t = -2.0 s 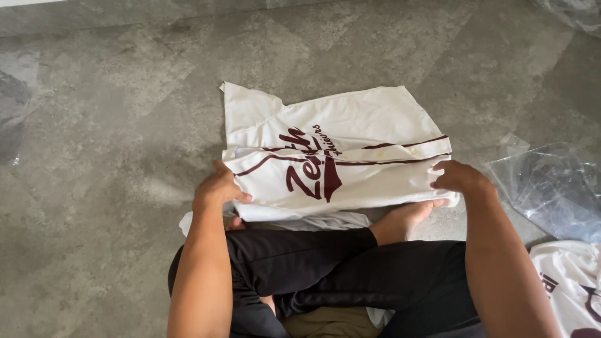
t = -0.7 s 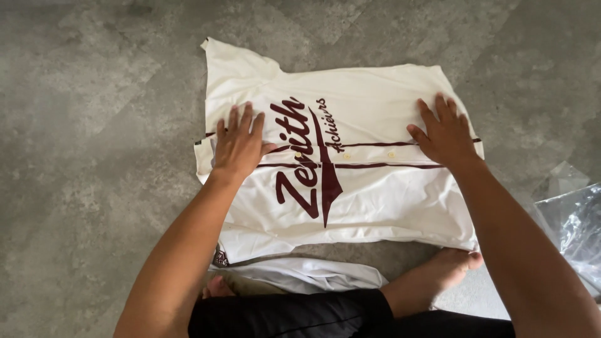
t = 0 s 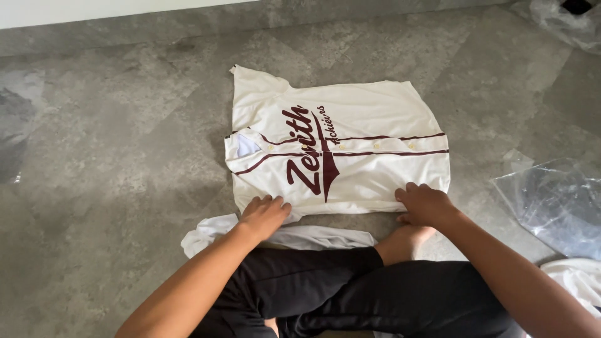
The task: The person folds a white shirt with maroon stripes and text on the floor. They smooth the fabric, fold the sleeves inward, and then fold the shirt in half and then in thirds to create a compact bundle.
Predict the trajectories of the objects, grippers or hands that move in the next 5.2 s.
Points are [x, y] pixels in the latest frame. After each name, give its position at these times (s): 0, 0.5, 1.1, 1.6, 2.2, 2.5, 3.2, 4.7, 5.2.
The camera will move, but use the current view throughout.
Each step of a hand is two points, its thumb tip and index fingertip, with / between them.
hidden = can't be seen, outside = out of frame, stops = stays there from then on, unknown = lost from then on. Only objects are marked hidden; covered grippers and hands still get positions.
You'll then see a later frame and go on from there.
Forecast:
white jersey with maroon stripes and Zenith text: [336, 148] [337, 148] [337, 144] [334, 147] [331, 147] [332, 148] [331, 155] [323, 159] [314, 155]
left hand: [277, 227]/[284, 210] [275, 215]/[278, 205] [265, 203]/[269, 193] [285, 217]/[258, 184] [240, 219]/[253, 205] [227, 189]/[226, 185] [223, 195]/[219, 198] [211, 163]/[212, 173] [219, 168]/[220, 164]
right hand: [401, 222]/[401, 200] [414, 204]/[408, 194] [429, 194]/[427, 185] [429, 178]/[428, 177] [428, 180]/[429, 176] [424, 186]/[426, 182] [429, 192]/[433, 174] [419, 159]/[431, 139] [230, 135]/[216, 133]

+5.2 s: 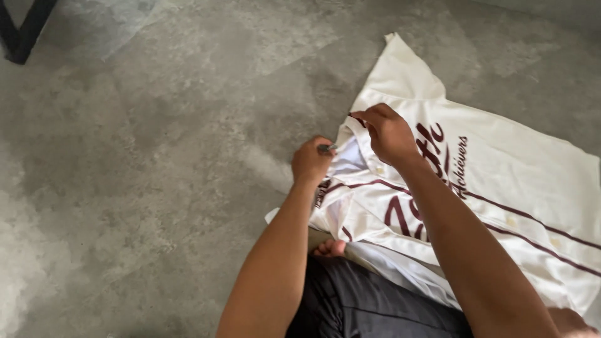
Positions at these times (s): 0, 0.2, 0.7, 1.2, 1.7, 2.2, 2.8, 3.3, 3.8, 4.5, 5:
left hand: [332, 150]/[332, 145] [333, 153]/[332, 147] [330, 150]/[317, 146] [319, 160]/[309, 144] [347, 150]/[351, 124] [347, 135]/[343, 119] [345, 133]/[338, 118] [329, 147]/[315, 140] [321, 155]/[309, 144] [334, 161]/[342, 133] [333, 158]/[337, 136]
right hand: [369, 125]/[355, 116] [349, 125]/[341, 118] [357, 124]/[354, 115] [358, 136]/[356, 117] [360, 131]/[356, 125] [367, 126]/[361, 116] [349, 134]/[349, 124] [341, 151]/[338, 134] [338, 165]/[331, 156] [346, 171]/[345, 151] [355, 181]/[362, 152]

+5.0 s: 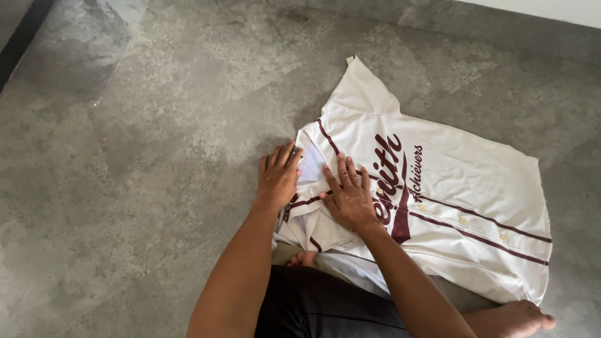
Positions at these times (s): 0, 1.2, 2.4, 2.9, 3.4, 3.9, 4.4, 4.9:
left hand: [298, 172]/[300, 151] [303, 225]/[312, 203] [303, 210]/[294, 184] [295, 219]/[290, 188] [290, 202]/[292, 179] [288, 206]/[285, 190] [284, 208]/[280, 189] [289, 232]/[284, 206]
right hand: [319, 193]/[324, 166] [510, 281]/[508, 271] [526, 273]/[526, 266] [527, 285]/[530, 273] [532, 283]/[536, 273] [538, 300]/[539, 284] [538, 292]/[538, 282] [526, 303]/[528, 292]

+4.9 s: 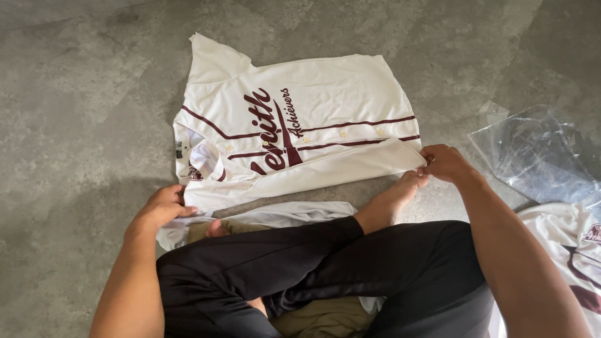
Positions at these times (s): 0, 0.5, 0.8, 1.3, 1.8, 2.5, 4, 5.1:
left hand: [198, 211]/[189, 192] [199, 185]/[189, 184] [208, 178]/[197, 172] [185, 158]/[185, 156] [192, 177]/[175, 161] [191, 195]/[191, 191] [197, 173]/[188, 165] [195, 178]/[188, 182]
right hand: [419, 172]/[420, 163] [422, 153]/[419, 146] [396, 150]/[394, 137] [404, 143]/[401, 140] [401, 151]/[405, 139] [410, 166]/[411, 143] [410, 148]/[411, 135] [401, 151]/[410, 139]

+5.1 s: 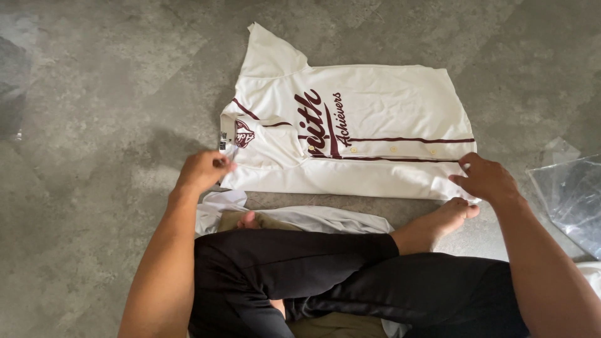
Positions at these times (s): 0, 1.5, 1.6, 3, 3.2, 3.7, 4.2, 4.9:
left hand: [235, 166]/[227, 169] [234, 159]/[227, 152] [236, 155]/[227, 146] [243, 137]/[242, 132] [238, 142]/[242, 132] [249, 163]/[253, 146] [239, 157]/[228, 149] [254, 165]/[243, 150]
right hand: [452, 175]/[463, 164] [459, 170]/[470, 168] [448, 169]/[455, 163] [306, 128]/[293, 142] [295, 142]/[294, 149] [290, 171]/[287, 155] [289, 174]/[304, 146] [292, 173]/[306, 145]

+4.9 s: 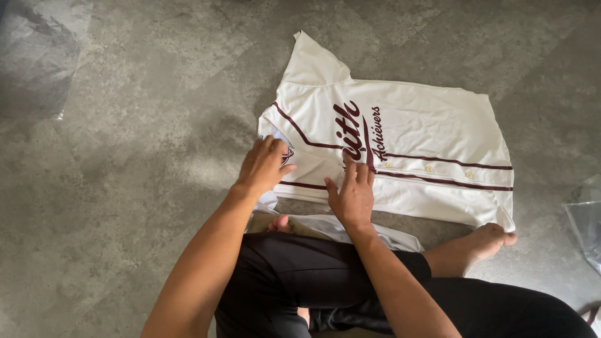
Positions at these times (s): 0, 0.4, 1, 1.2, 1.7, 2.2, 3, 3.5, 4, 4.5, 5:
left hand: [292, 169]/[283, 153] [305, 179]/[293, 145] [313, 191]/[309, 151] [313, 190]/[308, 151] [313, 190]/[309, 150] [313, 189]/[309, 151] [314, 191]/[310, 152] [307, 172]/[303, 143] [283, 157]/[281, 140] [280, 166]/[273, 150] [303, 187]/[299, 151]
right hand: [327, 181]/[345, 155] [328, 187]/[336, 163] [313, 193]/[320, 163] [316, 194]/[330, 161] [344, 188]/[366, 165] [368, 195]/[384, 168] [411, 198]/[430, 171] [383, 195]/[392, 166] [369, 193]/[379, 163] [316, 197]/[323, 167] [316, 201]/[314, 172]

